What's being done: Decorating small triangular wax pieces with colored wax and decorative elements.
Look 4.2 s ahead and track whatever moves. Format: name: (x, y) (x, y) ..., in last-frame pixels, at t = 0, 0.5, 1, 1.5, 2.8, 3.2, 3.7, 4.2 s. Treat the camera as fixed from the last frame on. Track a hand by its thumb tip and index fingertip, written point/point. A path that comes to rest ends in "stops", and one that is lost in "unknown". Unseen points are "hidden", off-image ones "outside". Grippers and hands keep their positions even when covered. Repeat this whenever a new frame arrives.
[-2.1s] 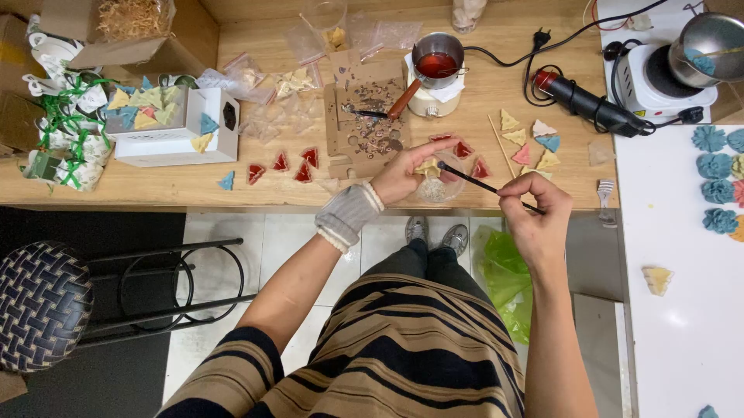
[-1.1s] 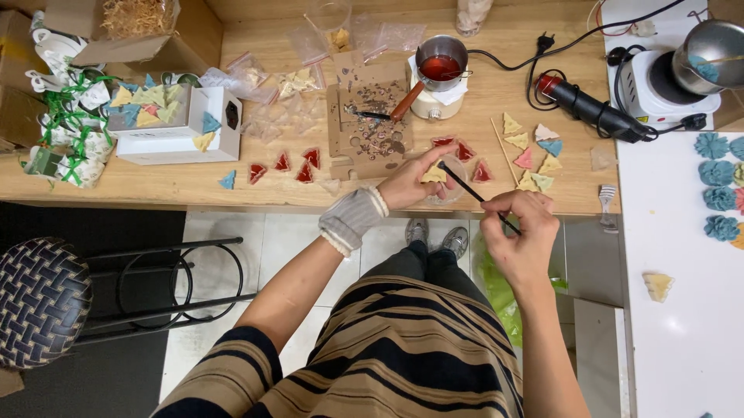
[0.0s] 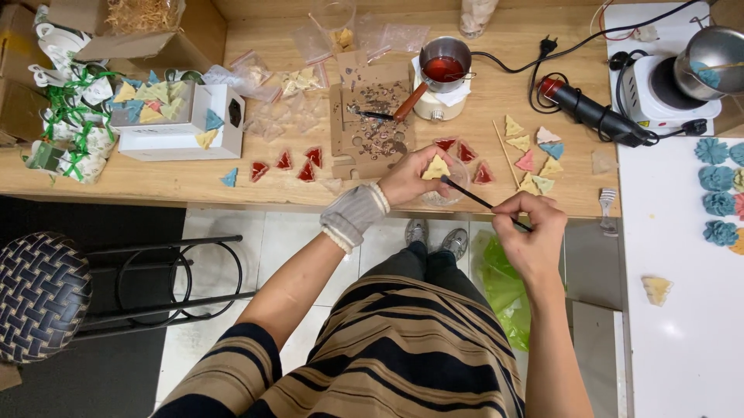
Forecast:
yellow tree-shaped wax piece: (436, 168) (433, 168) (434, 161) (425, 163) (429, 161) (432, 167) (495, 156) (578, 193)
thin black brush: (486, 204) (495, 198) (490, 203) (469, 202) (497, 178) (506, 176) stops
left hand: (445, 185)/(451, 166) (446, 183)/(451, 166) (437, 167)/(448, 160) (417, 137)/(442, 154) (401, 143)/(439, 140) (411, 145)/(447, 141) (447, 144)/(482, 149) (416, 144)/(456, 143)
right hand: (503, 216)/(501, 211) (513, 209)/(509, 206) (506, 216)/(504, 212) (489, 211)/(484, 209) (509, 173)/(505, 167) (429, 193)/(445, 150) (479, 180)/(501, 146) (566, 205)/(592, 193)

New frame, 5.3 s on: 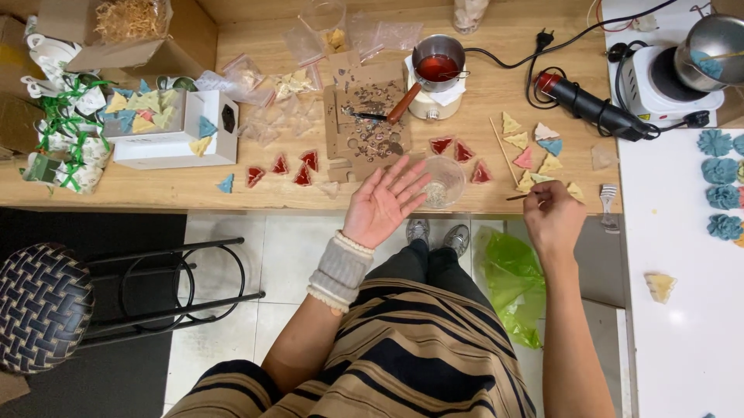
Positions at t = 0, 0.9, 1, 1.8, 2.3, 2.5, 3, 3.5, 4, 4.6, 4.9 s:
thin black brush: (525, 196) (484, 195) (489, 196) (492, 194) (474, 196) (469, 196) (481, 195) (500, 180) (507, 186) (502, 196) (490, 205)
left hand: (378, 168)/(409, 155) (411, 146)/(428, 135) (409, 145)/(429, 135) (411, 132)/(435, 131) (398, 130)/(434, 133) (399, 130)/(437, 134) (412, 133)/(450, 140) (420, 144)/(442, 141) (427, 159)/(445, 143) (440, 188)/(451, 165) (434, 190)/(440, 181)
right hand: (535, 192)/(537, 190) (485, 191)/(480, 186) (489, 191)/(484, 185) (483, 191)/(479, 185) (472, 193)/(470, 186) (474, 196)/(471, 188) (483, 190)/(478, 184) (501, 181)/(497, 175) (504, 187)/(497, 181) (504, 195)/(500, 188) (500, 200)/(491, 192)

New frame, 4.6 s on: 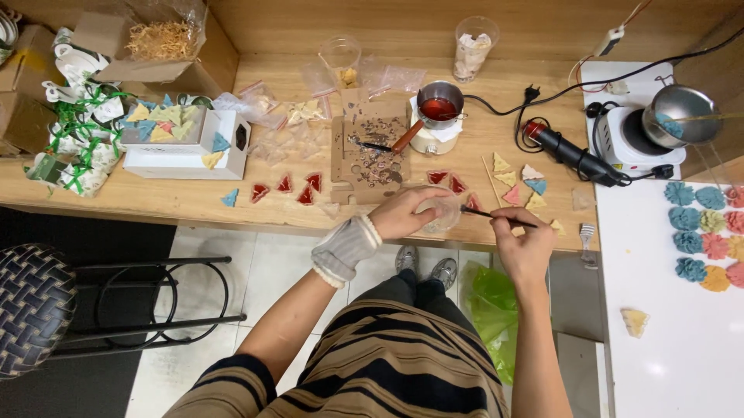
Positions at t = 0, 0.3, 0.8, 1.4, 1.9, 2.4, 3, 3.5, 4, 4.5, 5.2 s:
thin black brush: (499, 218) (487, 225) (485, 223) (492, 230) (473, 223) (484, 228) (471, 231) (524, 221) (502, 190) (493, 197) (493, 197)
left hand: (440, 213)/(450, 193) (433, 215)/(439, 208) (435, 195)/(449, 192) (430, 183)/(452, 186) (422, 180)/(442, 188) (412, 175)/(435, 178) (405, 178)/(431, 177) (427, 209)/(432, 188) (419, 190)/(432, 168) (397, 182)/(436, 165) (372, 198)/(370, 182)
right hand: (497, 223)/(493, 217) (494, 227)/(486, 220) (486, 224)/(481, 218) (491, 234)/(483, 228) (481, 226)/(474, 219) (488, 230)/(482, 224) (477, 238)/(471, 231) (535, 236)/(530, 229) (503, 207)/(500, 192) (437, 175)/(433, 149) (661, 385)/(529, 362)

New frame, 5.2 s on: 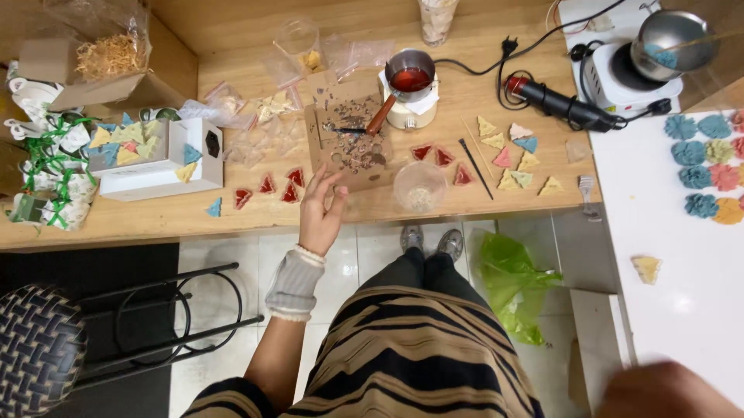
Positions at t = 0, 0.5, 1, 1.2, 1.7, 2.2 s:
left hand: (344, 188)/(341, 171) (367, 229)/(365, 215) (396, 255)/(414, 245) (421, 250)/(468, 239) (393, 216)/(449, 227) (390, 211)/(432, 215)

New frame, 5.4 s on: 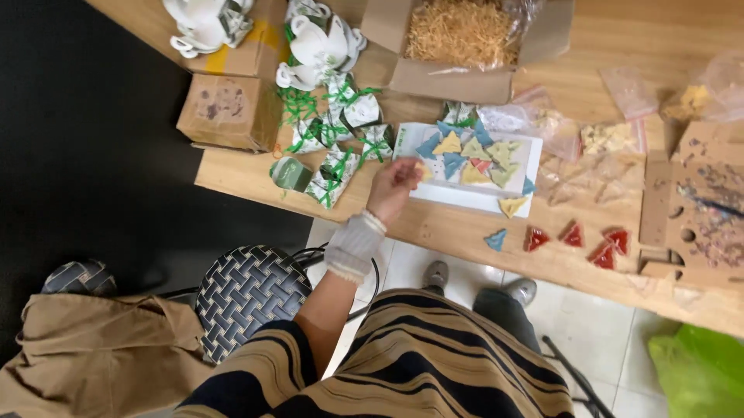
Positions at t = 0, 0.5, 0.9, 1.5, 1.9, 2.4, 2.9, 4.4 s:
left hand: (422, 174)/(423, 167) (420, 174)/(414, 166) (401, 186)/(393, 176) (586, 249)/(590, 226) outside outside (686, 280)/(686, 260) (400, 224)/(406, 222)

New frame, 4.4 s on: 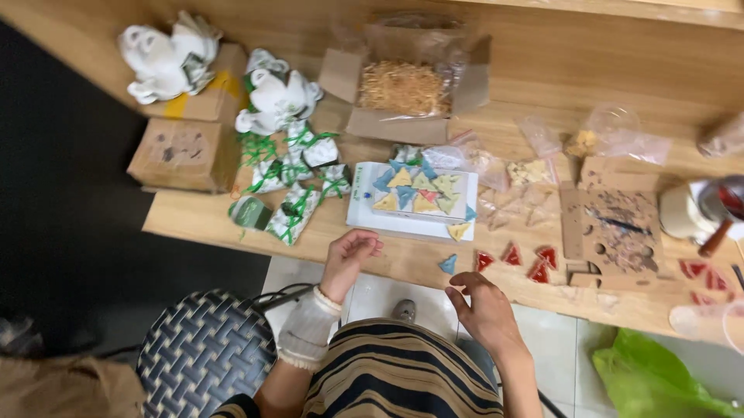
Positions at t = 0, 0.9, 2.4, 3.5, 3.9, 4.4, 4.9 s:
left hand: (372, 241)/(377, 239) (562, 317)/(565, 315) outside outside outside outside outside
right hand: (450, 290)/(455, 283) (557, 402)/(566, 401) outside outside outside outside outside

